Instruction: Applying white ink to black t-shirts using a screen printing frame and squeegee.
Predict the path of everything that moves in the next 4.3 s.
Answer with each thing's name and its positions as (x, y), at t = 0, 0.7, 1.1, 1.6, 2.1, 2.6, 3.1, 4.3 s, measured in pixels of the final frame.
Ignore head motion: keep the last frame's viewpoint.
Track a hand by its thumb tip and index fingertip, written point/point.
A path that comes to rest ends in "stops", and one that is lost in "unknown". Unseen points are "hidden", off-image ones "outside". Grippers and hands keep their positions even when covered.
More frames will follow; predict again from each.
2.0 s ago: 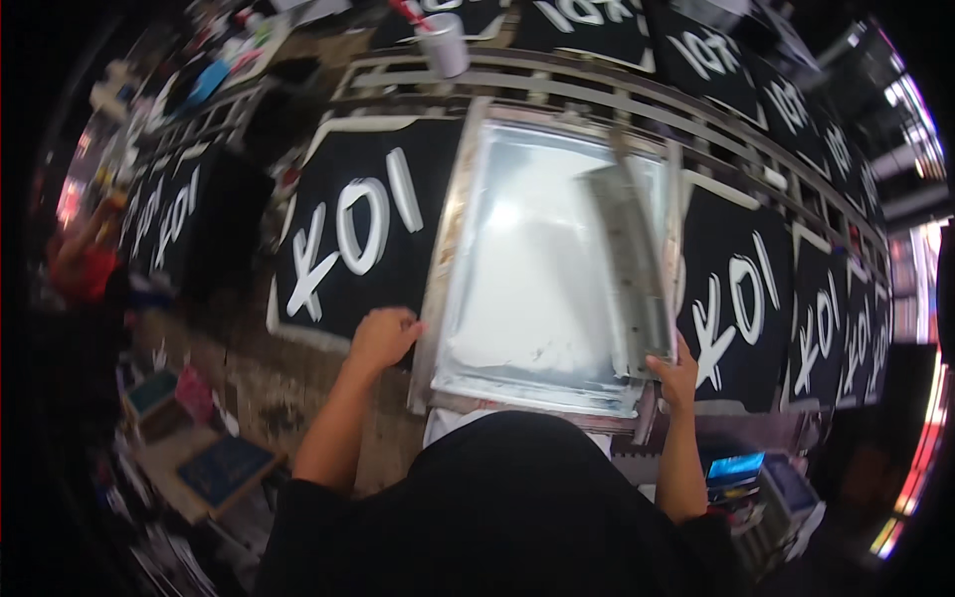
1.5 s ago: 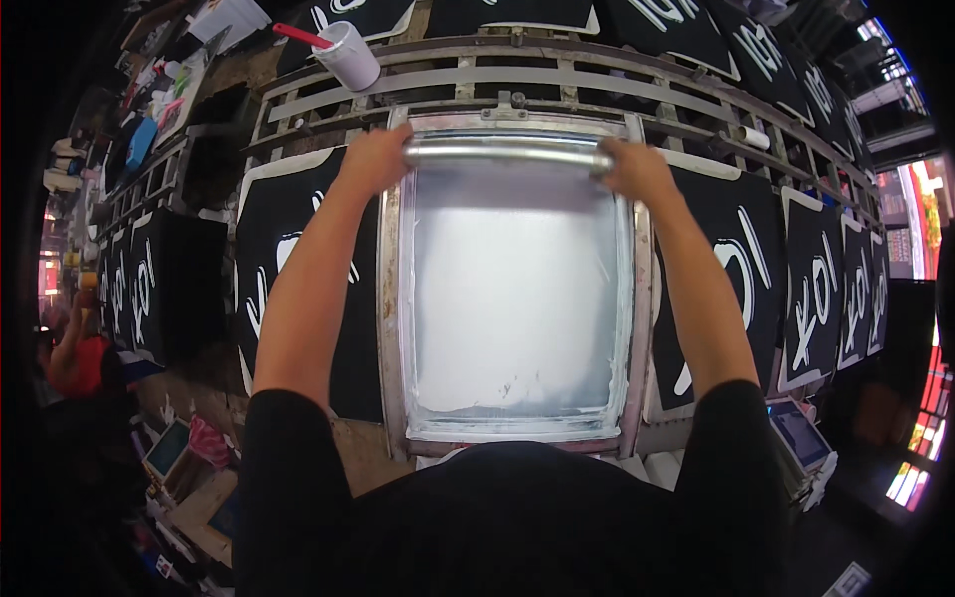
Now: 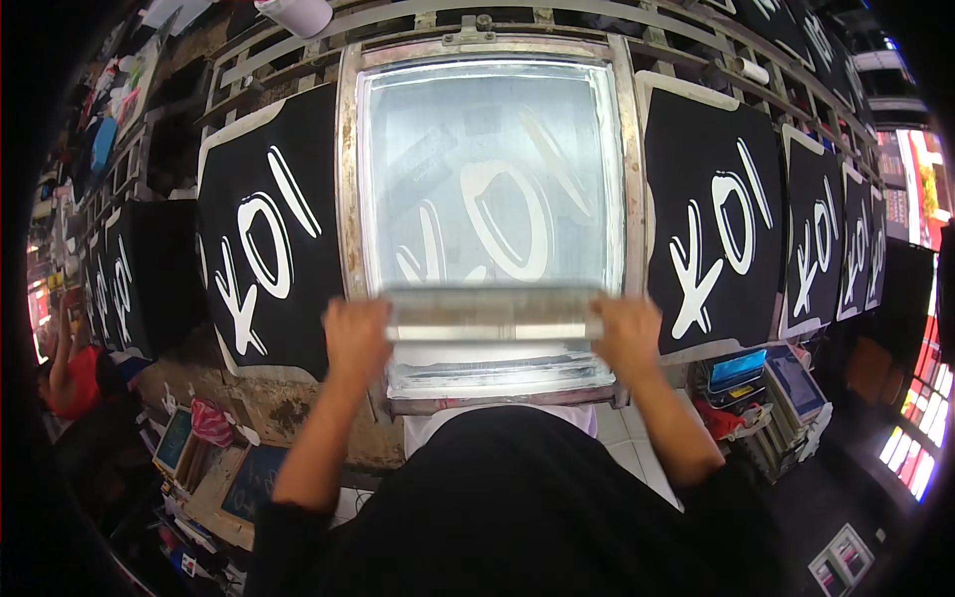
metal squeegee: (492, 316) (480, 82) (495, 376) (486, 94) (493, 210) (494, 269) (483, 109) (484, 76)
left hand: (380, 322)/(386, 305) (364, 103)/(372, 87) (389, 376)/(397, 360) (367, 118)/(370, 104) (370, 224)/(380, 210) (365, 288)/(372, 266) (363, 138)/(375, 111) (360, 94)/(376, 72)
right hand: (604, 323)/(598, 302) (597, 91)/(588, 74) (601, 368)/(596, 355) (613, 113)/(596, 90) (617, 217)/(602, 199) (615, 276)/(602, 249) (610, 120)/(594, 97) (606, 83)/(594, 61)

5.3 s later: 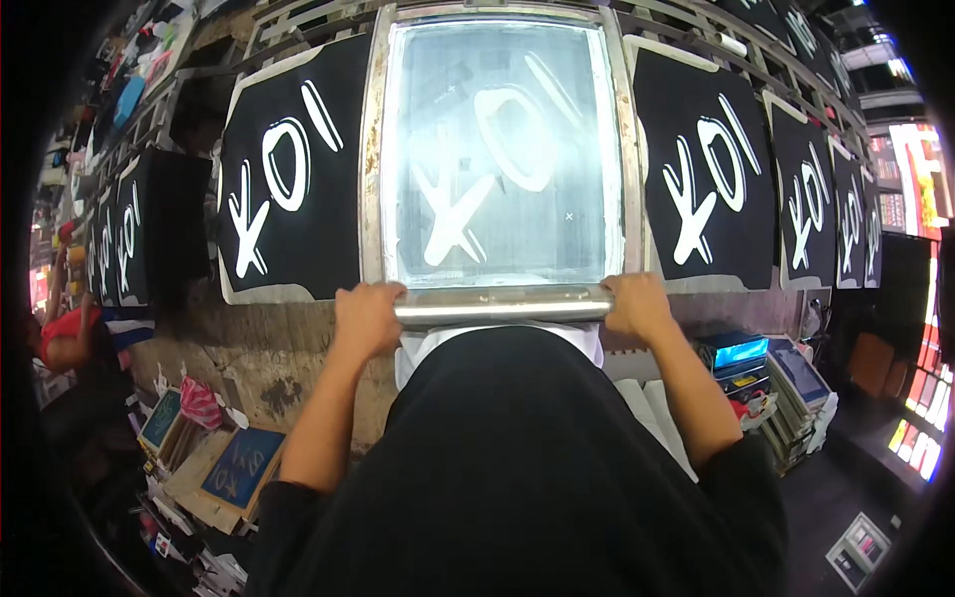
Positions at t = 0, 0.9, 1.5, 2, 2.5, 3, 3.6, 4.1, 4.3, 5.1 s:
metal squeegee: (503, 307) (503, 268) (507, 228) (506, 17) (500, 25) (493, 24) (486, 31) (496, 207) (499, 311) (619, 152)
left hand: (389, 307)/(399, 285) (401, 253)/(400, 239) (401, 219)/(397, 192) (395, 28)/(394, 4) (405, 37)/(402, 20) (401, 38)/(401, 21) (387, 43)/(401, 29) (380, 224)/(393, 197) (385, 317)/(396, 290) (354, 279)/(366, 295)
right hand: (614, 305)/(607, 281) (591, 259)/(606, 243) (605, 220)/(616, 211) (593, 30)/(615, 13) (584, 37)/(585, 11) (584, 35)/(581, 14) (590, 41)/(579, 22) (613, 222)/(603, 199) (611, 311)/(604, 290) (633, 227)/(630, 220)

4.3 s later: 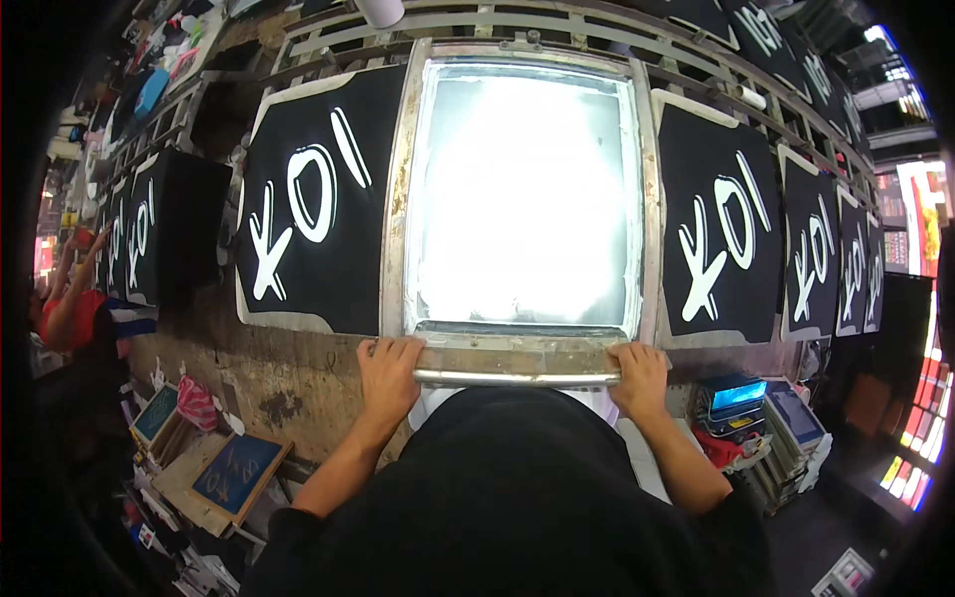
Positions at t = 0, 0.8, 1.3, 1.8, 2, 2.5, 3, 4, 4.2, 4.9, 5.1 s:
metal squeegee: (516, 363) (640, 215) (714, 238) (773, 242) (773, 245) (756, 230) (731, 146) (705, 292) (711, 283) (733, 176) (738, 231)
screen printing frame: (522, 199) (531, 215) (629, 224) (692, 236) stops
left hand: (408, 359)/(420, 336) (374, 315)/(384, 330) (489, 347)/(489, 351) (601, 332)/(603, 337) (606, 330)/(609, 336) (620, 314)/(596, 325) (658, 107)/(664, 95) (652, 370)/(643, 354) (672, 365)/(659, 351) (662, 177)/(664, 167) (678, 263)/(678, 247)
right hand: (620, 366)/(615, 348) (646, 288)/(644, 280) (725, 314)/(723, 300) (777, 308)/(776, 295) (774, 310)/(771, 295) (774, 302)/(780, 279) (775, 188)/(778, 168) (743, 226)/(735, 222) (746, 209)/(738, 210) (781, 191)/(778, 182) (781, 216)/(776, 201)

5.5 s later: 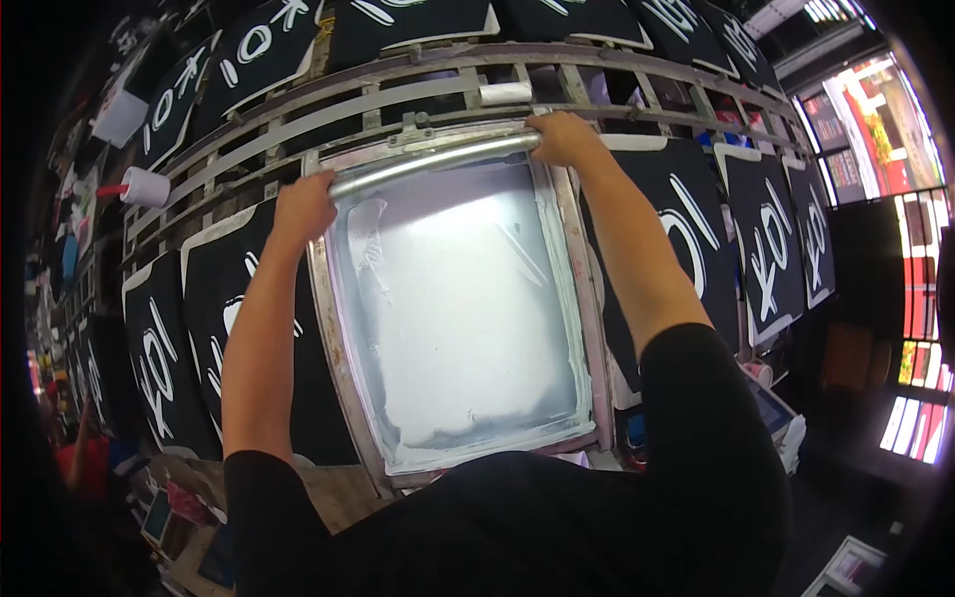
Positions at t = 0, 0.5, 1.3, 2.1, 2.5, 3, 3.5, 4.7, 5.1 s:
metal squeegee: (434, 161) (483, 303) (382, 267) (428, 169) (442, 241) (474, 409) (423, 168) (428, 178) (465, 346)
left hand: (321, 205)/(331, 182) (368, 252)/(387, 247) (251, 255)/(266, 242) (315, 206)/(326, 185) (328, 274)/(338, 250) (365, 430)/(371, 409) (319, 200)/(328, 183) (324, 210)/(334, 188) (356, 375)/(362, 344)
right hand: (539, 152)/(531, 127) (581, 351)/(587, 337) (499, 300)/(501, 268) (542, 168)/(530, 148) (555, 230)/(541, 210) (582, 388)/(573, 371) (537, 159)/(523, 140) (543, 165)/(531, 152) (577, 334)/(564, 316)

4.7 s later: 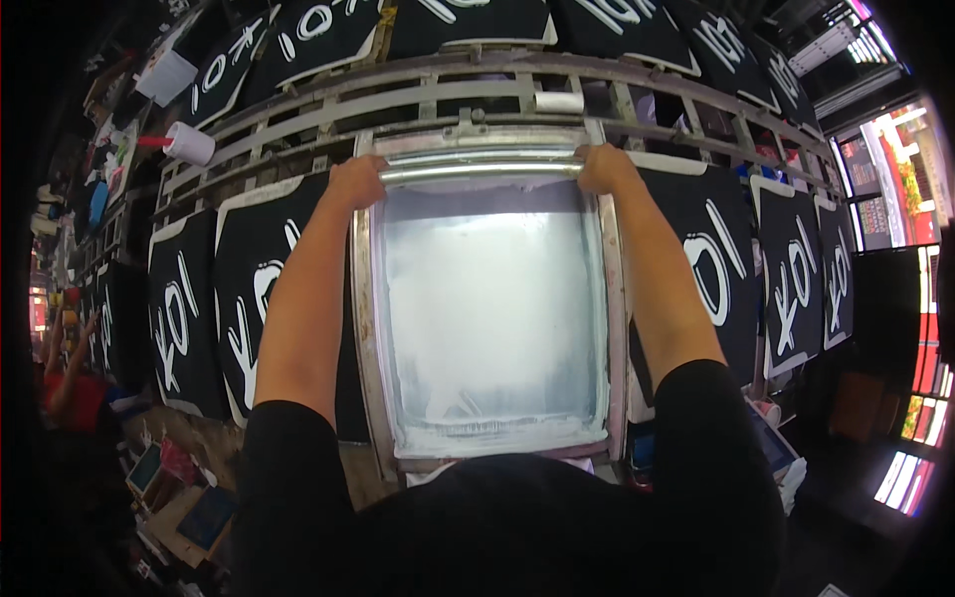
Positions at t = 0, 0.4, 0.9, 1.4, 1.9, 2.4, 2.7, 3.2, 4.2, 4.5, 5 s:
metal squeegee: (480, 170) (496, 338) (490, 342) (481, 158) (497, 420) (479, 188) (478, 208) (499, 448) (498, 410) (502, 391) (482, 163)
left hand: (373, 187)/(385, 167) (381, 353)/(393, 322) (368, 355)/(379, 336) (370, 171)/(383, 156) (388, 426)/(397, 404) (367, 205)/(377, 186) (368, 221)/(379, 206) (393, 451)/(403, 431) (402, 396)/(401, 390) (399, 368)/(399, 361) (378, 183)/(381, 157)
right hand: (592, 174)/(581, 159) (605, 341)/(595, 322) (609, 341)/(596, 315) (589, 156)/(574, 139) (599, 417)/(594, 396) (590, 197)/(578, 177) (594, 208)/(584, 190) (605, 435)/(596, 417) (578, 397)/(588, 369) (587, 372)/(595, 350) (577, 171)/(578, 143)

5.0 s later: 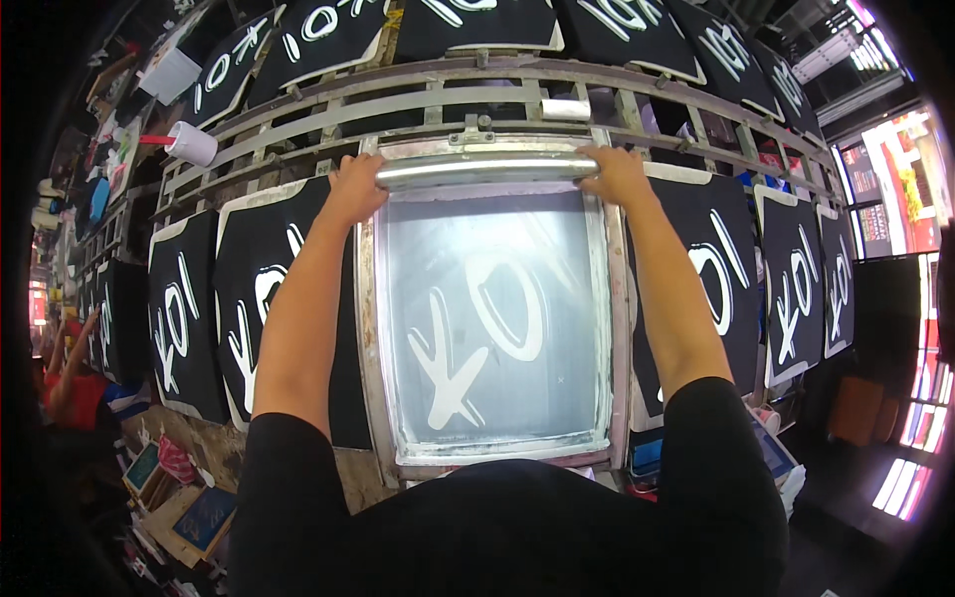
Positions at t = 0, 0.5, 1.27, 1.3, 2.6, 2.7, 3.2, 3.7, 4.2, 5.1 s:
metal squeegee: (485, 172) (490, 309) (485, 173) (484, 169) (482, 161) (487, 162) (478, 159) (478, 158) (485, 254) (557, 333)
left hand: (380, 190)/(384, 164) (379, 321)/(388, 300) (372, 190)/(382, 170) (371, 187)/(382, 168) (380, 177)/(388, 156) (378, 180)/(386, 159) (375, 177)/(384, 155) (373, 175)/(384, 155) (375, 266)/(387, 242) (366, 427)/(378, 436)
right hand: (581, 181)/(582, 152) (599, 313)/(589, 292) (591, 175)/(582, 159) (590, 170)/(581, 157) (595, 168)/(580, 143) (594, 171)/(576, 141) (583, 158)/(566, 141) (580, 158)/(566, 135) (595, 257)/(583, 233) (603, 414)/(616, 393)

